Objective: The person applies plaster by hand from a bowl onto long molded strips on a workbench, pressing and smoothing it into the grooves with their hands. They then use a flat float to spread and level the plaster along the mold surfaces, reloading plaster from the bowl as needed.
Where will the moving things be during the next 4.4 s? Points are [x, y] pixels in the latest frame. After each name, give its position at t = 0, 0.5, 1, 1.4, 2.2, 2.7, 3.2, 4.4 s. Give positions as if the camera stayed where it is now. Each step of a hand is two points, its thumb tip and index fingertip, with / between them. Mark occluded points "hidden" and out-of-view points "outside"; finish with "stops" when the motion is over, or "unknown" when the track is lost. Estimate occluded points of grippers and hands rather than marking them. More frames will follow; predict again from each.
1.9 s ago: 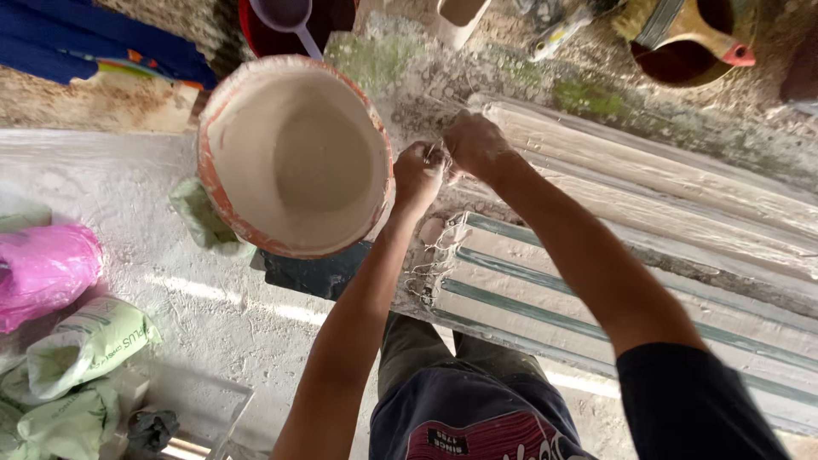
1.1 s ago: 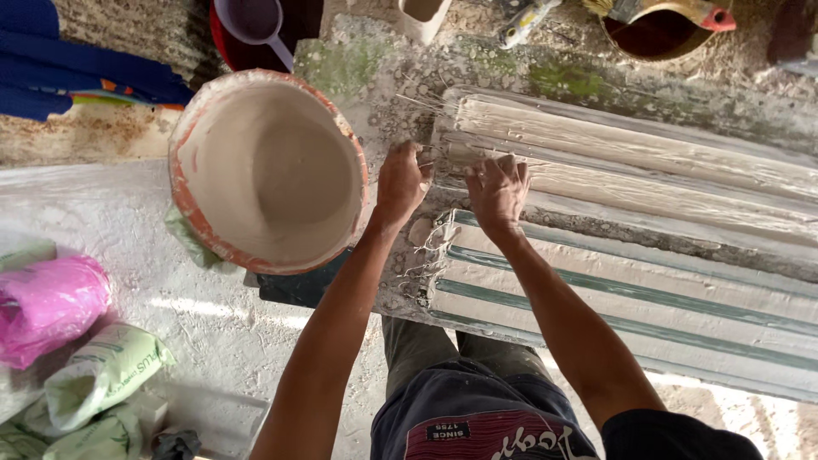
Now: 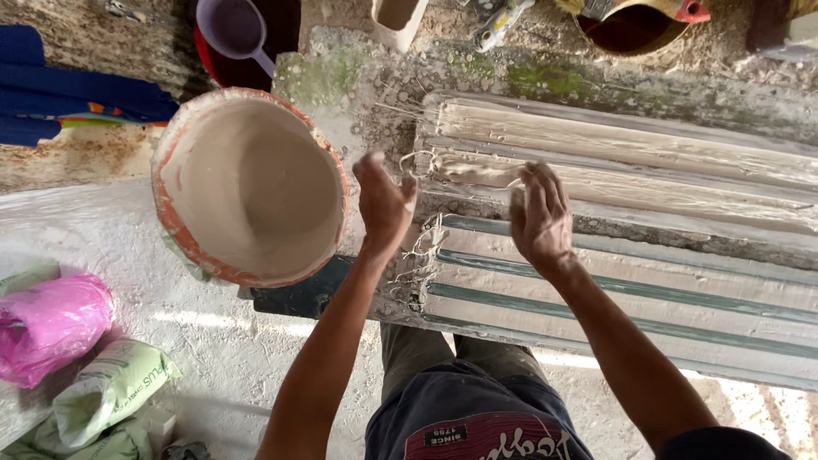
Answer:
short white string loop: hidden [438, 114] [392, 134] [419, 112] [444, 116] [436, 116] [426, 111] [426, 111]
left hand: [415, 174]/[385, 151] [438, 126]/[436, 126] [385, 130]/[381, 130] [420, 122]/[405, 108] [440, 114]/[405, 90] [436, 114]/[403, 96] [434, 155]/[406, 136] [206, 255]/[193, 235]
right hand: [511, 191]/[517, 170] [450, 119]/[443, 116] [392, 134]/[396, 124] [470, 101]/[484, 114] [486, 135]/[485, 111] [619, 169]/[644, 149] [625, 185]/[666, 154] [378, 238]/[367, 221]

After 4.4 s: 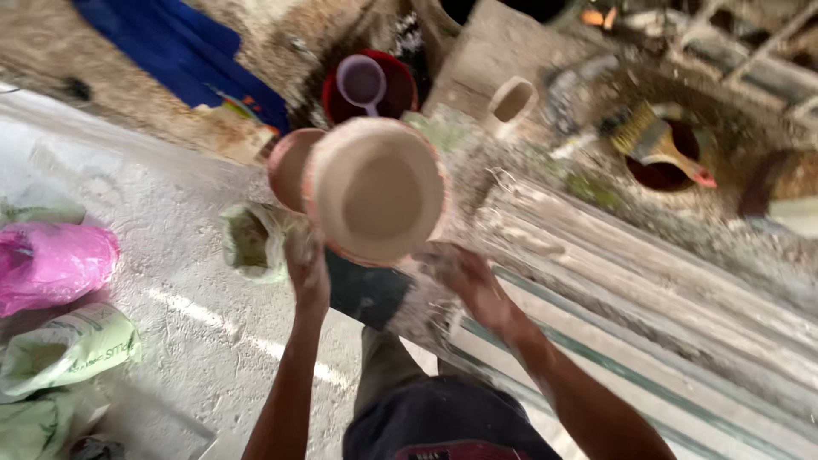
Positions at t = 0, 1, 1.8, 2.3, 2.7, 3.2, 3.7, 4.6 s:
orange plaster bucket: [376, 192] [380, 197] [381, 202] [380, 212] [380, 215] [382, 207] [376, 195] [409, 203]
left hand: [315, 238]/[306, 221] [337, 180]/[334, 163] [337, 181]/[336, 165] [337, 191]/[331, 173] [336, 197]/[331, 173] [334, 184]/[340, 166] [331, 171]/[342, 153] [364, 167]/[377, 166]
right hand: [443, 272]/[434, 258] [370, 234]/[375, 228] [397, 197]/[404, 195] [384, 200]/[391, 198] [398, 223]/[404, 221] [419, 254]/[423, 252] [383, 237]/[386, 234] [399, 249]/[403, 246]

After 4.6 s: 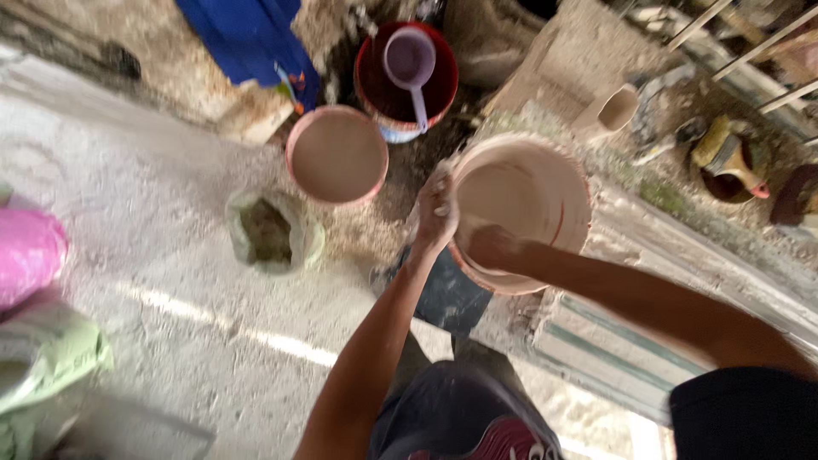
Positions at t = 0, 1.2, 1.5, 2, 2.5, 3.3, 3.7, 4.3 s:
flat black float: [447, 294] [431, 283] [432, 291] [458, 309] [504, 347] [620, 215] [601, 220] [691, 261]
left hand: [456, 169]/[459, 166] [456, 305]/[437, 311] [447, 314]/[436, 313] [445, 334]/[432, 338] [490, 396]/[483, 383] [635, 252]/[611, 213] [623, 252]/[594, 220] [686, 276]/[666, 252]
right hand: [463, 248]/[468, 246] [498, 210]/[507, 219] [522, 223]/[538, 236] [509, 279]/[512, 284] [543, 293]/[538, 282] [597, 242]/[597, 226] [617, 212]/[598, 207] [710, 261]/[690, 249]

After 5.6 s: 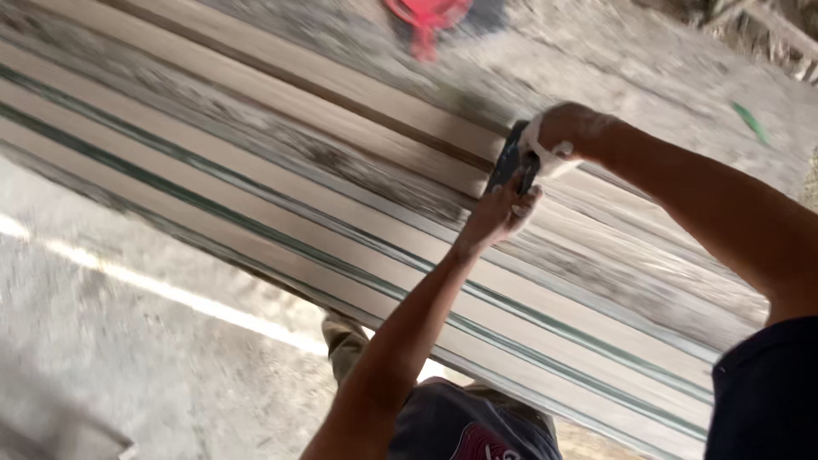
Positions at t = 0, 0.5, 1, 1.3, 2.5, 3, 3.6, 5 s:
flat black float: [514, 164] [775, 288] outside [740, 367] [727, 269] outside [418, 360] outside
left hand: [544, 194]/[549, 178] [792, 318]/[741, 286] outside [687, 382]/[720, 363] [708, 297]/[695, 262] [791, 385]/[775, 379] [394, 387]/[400, 365] outside
right hand: [541, 151]/[523, 138] [795, 271]/[760, 249] outside [725, 394]/[731, 353] [741, 258]/[725, 241] outside [493, 396]/[442, 336] outside

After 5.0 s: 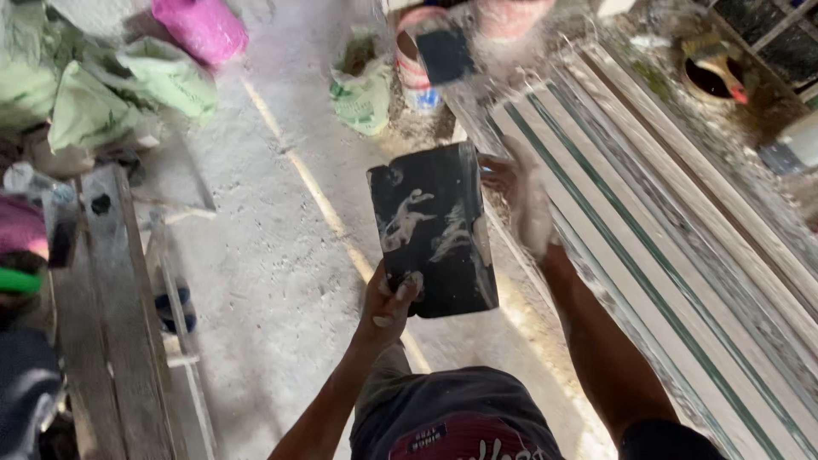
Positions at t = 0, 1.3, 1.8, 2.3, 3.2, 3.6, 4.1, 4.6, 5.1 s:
orange plaster bucket: [511, 15] [511, 15] [527, 27] [529, 16] [524, 24] [528, 31] outside [523, 26] [538, 25]
flat black float: [432, 230] [451, 55] [463, 60] stops
left hand: [410, 277]/[414, 259] [453, 76]/[452, 92] outside outside outside/[502, 5] [503, 4]/[504, 12] outside outside outside
right hand: [532, 166]/[496, 136] [498, 152]/[493, 162] [557, 21]/[547, 37] [497, 86]/[500, 98] [478, 112]/[480, 121] [496, 83]/[499, 92] [498, 76]/[502, 86] outside/[529, 4] [582, 43]/[581, 54]

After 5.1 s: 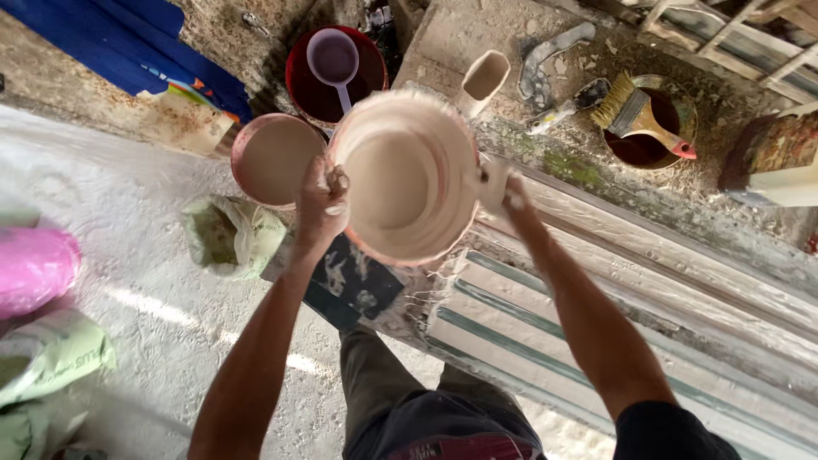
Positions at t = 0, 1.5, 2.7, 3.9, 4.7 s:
orange plaster bucket: [403, 178] [535, 173] outside outside outside
left hand: [346, 171]/[340, 167] [523, 198]/[518, 195] outside outside outside
right hand: [469, 175]/[472, 179] [572, 155]/[572, 160] outside outside outside

